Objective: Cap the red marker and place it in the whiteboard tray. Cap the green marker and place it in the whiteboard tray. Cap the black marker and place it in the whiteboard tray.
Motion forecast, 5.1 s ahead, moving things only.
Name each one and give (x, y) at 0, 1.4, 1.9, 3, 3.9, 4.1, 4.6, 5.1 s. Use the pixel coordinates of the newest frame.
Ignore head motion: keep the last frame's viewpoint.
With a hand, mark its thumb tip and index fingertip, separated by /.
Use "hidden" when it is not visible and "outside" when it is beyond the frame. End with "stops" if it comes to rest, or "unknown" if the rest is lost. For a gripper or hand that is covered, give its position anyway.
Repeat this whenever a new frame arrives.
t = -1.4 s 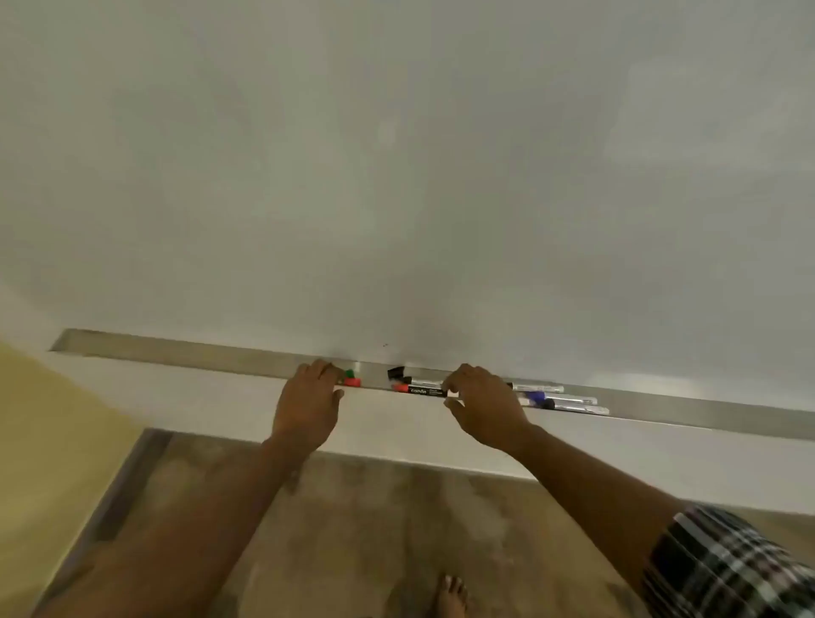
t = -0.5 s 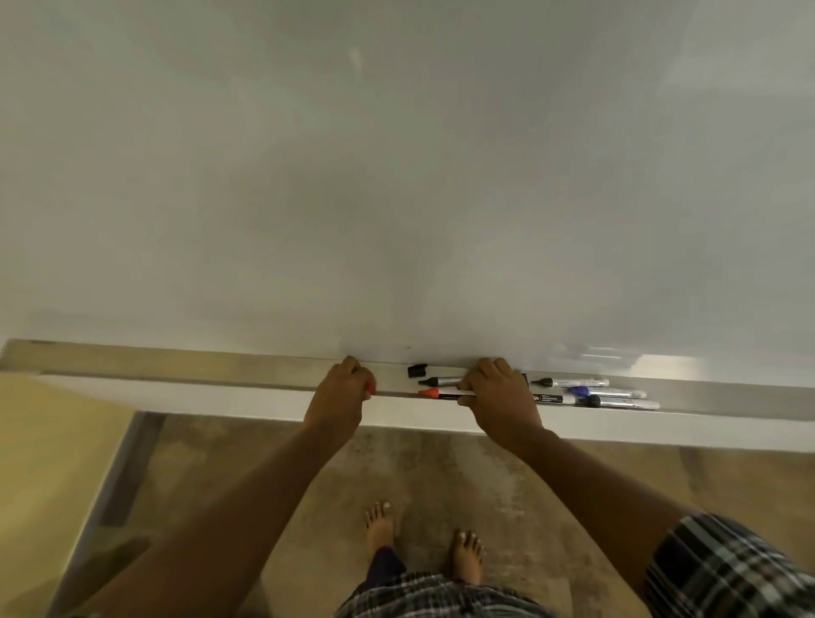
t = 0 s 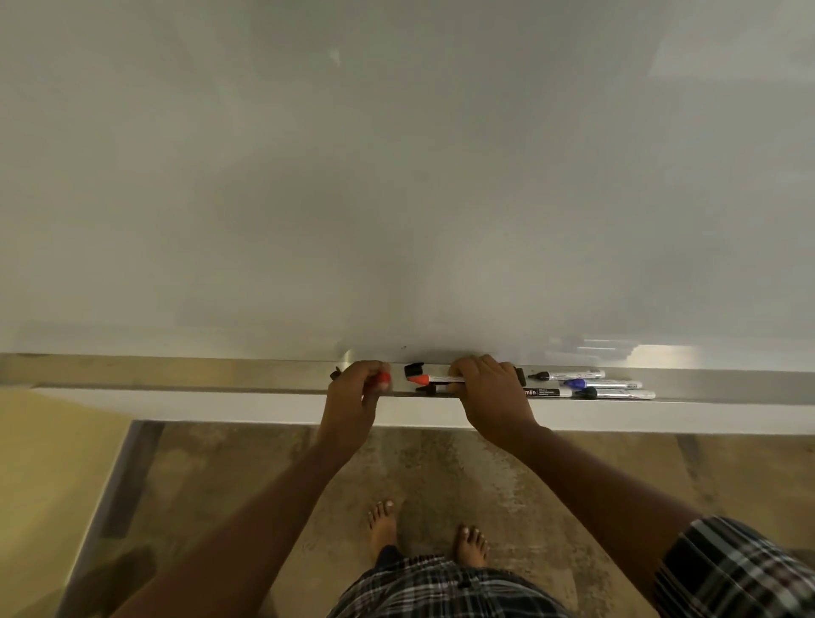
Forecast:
red marker: (443, 378) (460, 372) (460, 391) stops
red marker cap: (382, 377) (434, 373) (432, 390) stops
black marker: (446, 389) (446, 389) (448, 392) (446, 384) (447, 387) (449, 392) (460, 376) (463, 376)
black marker cap: (335, 375) hidden hidden (377, 372) (415, 388) (419, 393) (437, 378) (435, 379)
left hand: (384, 381)/(388, 370) (363, 383)/(366, 368) (337, 394)/(343, 376) (383, 382)/(380, 366) (416, 383)/(420, 386) (423, 388)/(423, 390) (369, 386)/(371, 376) (399, 390)/(412, 372)
right hand: (451, 381)/(452, 373) (483, 389)/(465, 366) (461, 398)/(461, 386) (455, 398)/(444, 375) (443, 388)/(447, 381) (447, 392)/(447, 389) (482, 385)/(469, 368) (546, 388)/(540, 380)

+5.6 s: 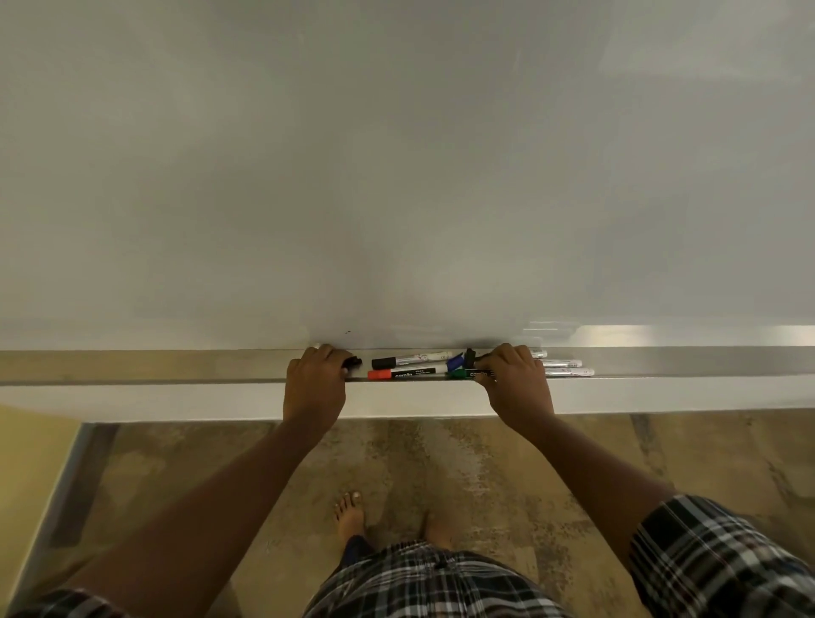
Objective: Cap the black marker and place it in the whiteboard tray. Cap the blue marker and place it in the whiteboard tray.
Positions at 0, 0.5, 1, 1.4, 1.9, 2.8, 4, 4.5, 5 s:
green marker: (474, 373) (481, 376) (461, 364) (405, 369) (397, 368) (340, 358) (352, 359) stops
green marker cap: hidden hidden (313, 374) (343, 363) (368, 364) (312, 360) hidden (324, 362) (324, 362)
black marker: (537, 354) (537, 354) (537, 354) (537, 354) (537, 354) (537, 354) (499, 362) (478, 360) (461, 373)
black marker cap: (352, 363) (341, 370) (338, 376) (338, 376) (338, 376) (338, 376) (347, 369) (391, 362) (417, 365)
left hand: (337, 372)/(346, 361) (333, 379)/(336, 359) (307, 379)/(311, 373) (338, 365)/(342, 358) (359, 365)/(368, 351) (299, 365)/(304, 357) (340, 378)/(338, 368) (386, 368)/(391, 360) (413, 372)/(422, 355)
right hand: (480, 377)/(481, 367) (480, 370)/(482, 367) (466, 362)/(467, 360) (410, 366)/(405, 354) (398, 367)/(394, 353) (435, 366)/(436, 349) (503, 369)/(495, 356) (477, 368)/(465, 349) (451, 371)/(444, 358)

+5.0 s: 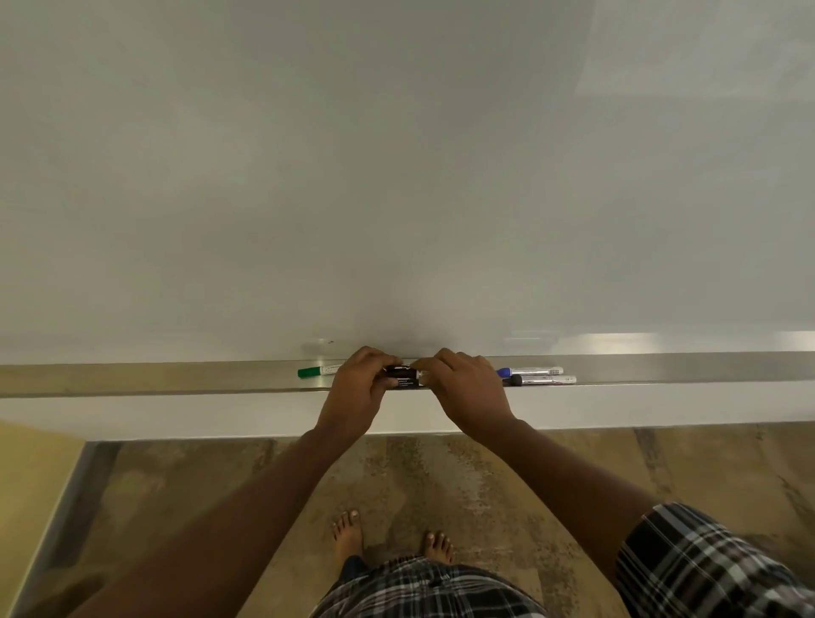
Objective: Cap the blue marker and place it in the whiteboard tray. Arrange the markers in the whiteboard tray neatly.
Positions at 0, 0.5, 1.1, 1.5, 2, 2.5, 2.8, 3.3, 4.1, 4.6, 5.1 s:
black marker: (423, 373) (434, 376) (508, 361) stops
black marker cap: (396, 372) (407, 374) (487, 361) (479, 366) stops
black marker: (541, 380) (541, 380) (539, 380) (537, 380) (541, 381) (516, 368) (510, 369) (489, 380) (508, 363) (520, 370) (520, 370)
black marker cap: (451, 367) (451, 367) (451, 367) (451, 367) (460, 367) (468, 370) (463, 370) (456, 383) (478, 361) (491, 374) (491, 374)
left hand: (391, 379)/(399, 362) (403, 382)/(410, 364) (404, 382)/(403, 369) (444, 372)/(434, 359) (465, 372)/(455, 370) (471, 379)/(466, 367) (464, 378)/(463, 366) (459, 388)/(464, 376) (443, 374)/(440, 357) (443, 378)/(437, 371) (444, 381)/(444, 370)
right hand: (429, 378)/(421, 366) (430, 379)/(439, 378) (527, 375)/(514, 363) (538, 383)/(541, 376) (539, 384)/(540, 376) (521, 373)/(520, 363) (510, 375)/(509, 365) (489, 384)/(490, 375) (528, 380)/(510, 357) (530, 376)/(525, 361) (529, 386)/(533, 376)

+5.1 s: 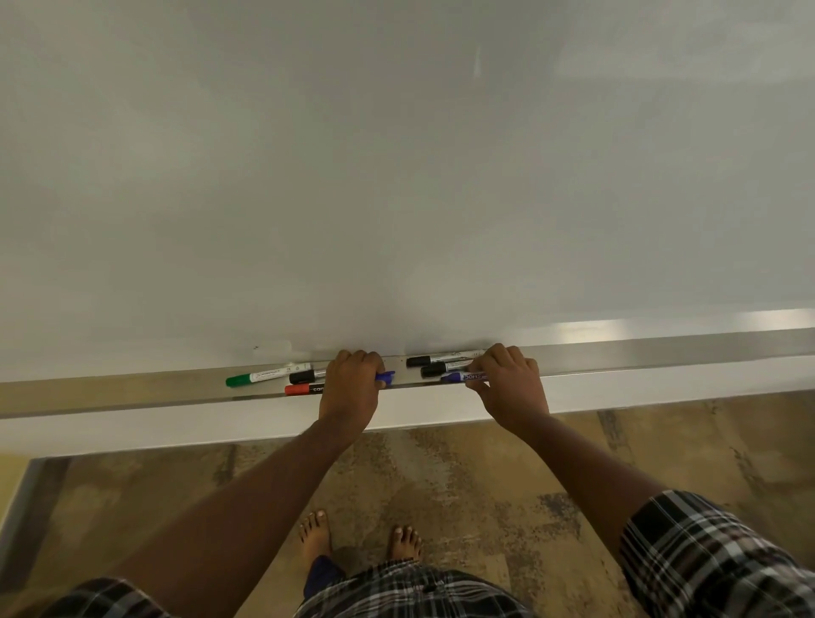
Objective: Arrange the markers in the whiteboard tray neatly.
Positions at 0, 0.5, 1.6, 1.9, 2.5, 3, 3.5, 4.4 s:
red marker: (317, 389) (317, 389) (317, 389) (317, 389) (317, 389) (317, 389) (295, 387) (303, 391)
green marker: (269, 375) (269, 375) (269, 375) (269, 375) (275, 375) (244, 381) (250, 378) (253, 383)
green marker cap: (238, 380) (238, 380) (238, 380) (238, 380) (244, 383) (220, 383) hidden hidden
black marker: (321, 373) (321, 373) (321, 373) (321, 373) (321, 373) (321, 373) (298, 375) (304, 382)
blue marker: (474, 376) (463, 378) (405, 401) (396, 392) (281, 386) (225, 389) (225, 391) (239, 394)
blue marker cap: (385, 377) (384, 377) (376, 396) (373, 385) (267, 390) (213, 393) hidden hidden
left hand: (382, 382)/(381, 370) (383, 384)/(385, 368) (376, 397)/(380, 382) (319, 396)/(321, 380) (226, 399)/(244, 380) (204, 394)/(219, 379) (219, 388)/(228, 376) (239, 398)/(240, 382)
right hand: (470, 382)/(474, 371) (467, 380)/(466, 369) (404, 394)/(407, 386) (415, 394)/(404, 376) (312, 392)/(297, 376) (259, 393)/(251, 380) (303, 378)/(305, 373) (316, 388)/(311, 377)

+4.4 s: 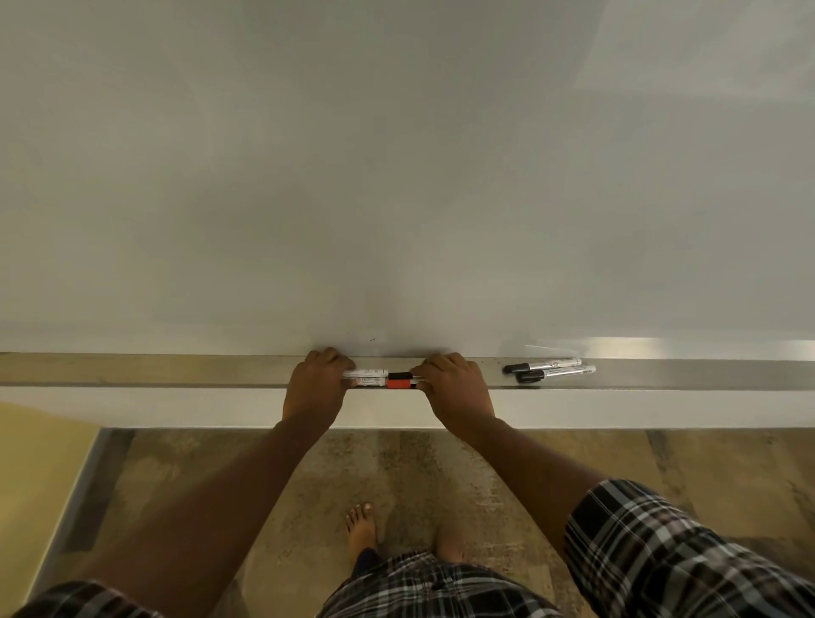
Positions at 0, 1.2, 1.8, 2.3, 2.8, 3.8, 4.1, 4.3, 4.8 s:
green marker: (359, 373) (384, 367) (378, 373) (375, 373) (375, 374) (340, 373) stops
black marker: (542, 364) (542, 364) (542, 364) (542, 364) (542, 364) (520, 371) (503, 374) stops
black marker cap: (516, 368) (516, 368) (516, 368) (516, 368) (516, 368) (499, 372) (479, 374) stops
black marker: (556, 372) (556, 372) (556, 372) (556, 372) (556, 372) (522, 381) (502, 383) stops
black marker cap: (530, 376) (530, 376) (530, 376) (530, 376) (530, 376) (500, 382) (480, 383) stops
blue marker: (359, 382) (381, 379) (377, 383) (375, 383) (374, 384) (339, 383) stops
left hand: (349, 387)/(350, 371) (381, 381)/(386, 369) (381, 381)/(379, 369) (381, 382)/(377, 370) (379, 382)/(377, 370) (401, 384)/(406, 373) stops
right hand: (422, 383)/(416, 371) (436, 382)/(431, 367) (439, 384)/(428, 367) (433, 384)/(419, 365) (425, 381)/(424, 362) (540, 383)/(522, 370) (516, 381)/(501, 371) (506, 381)/(494, 371) (499, 383)/(494, 367)

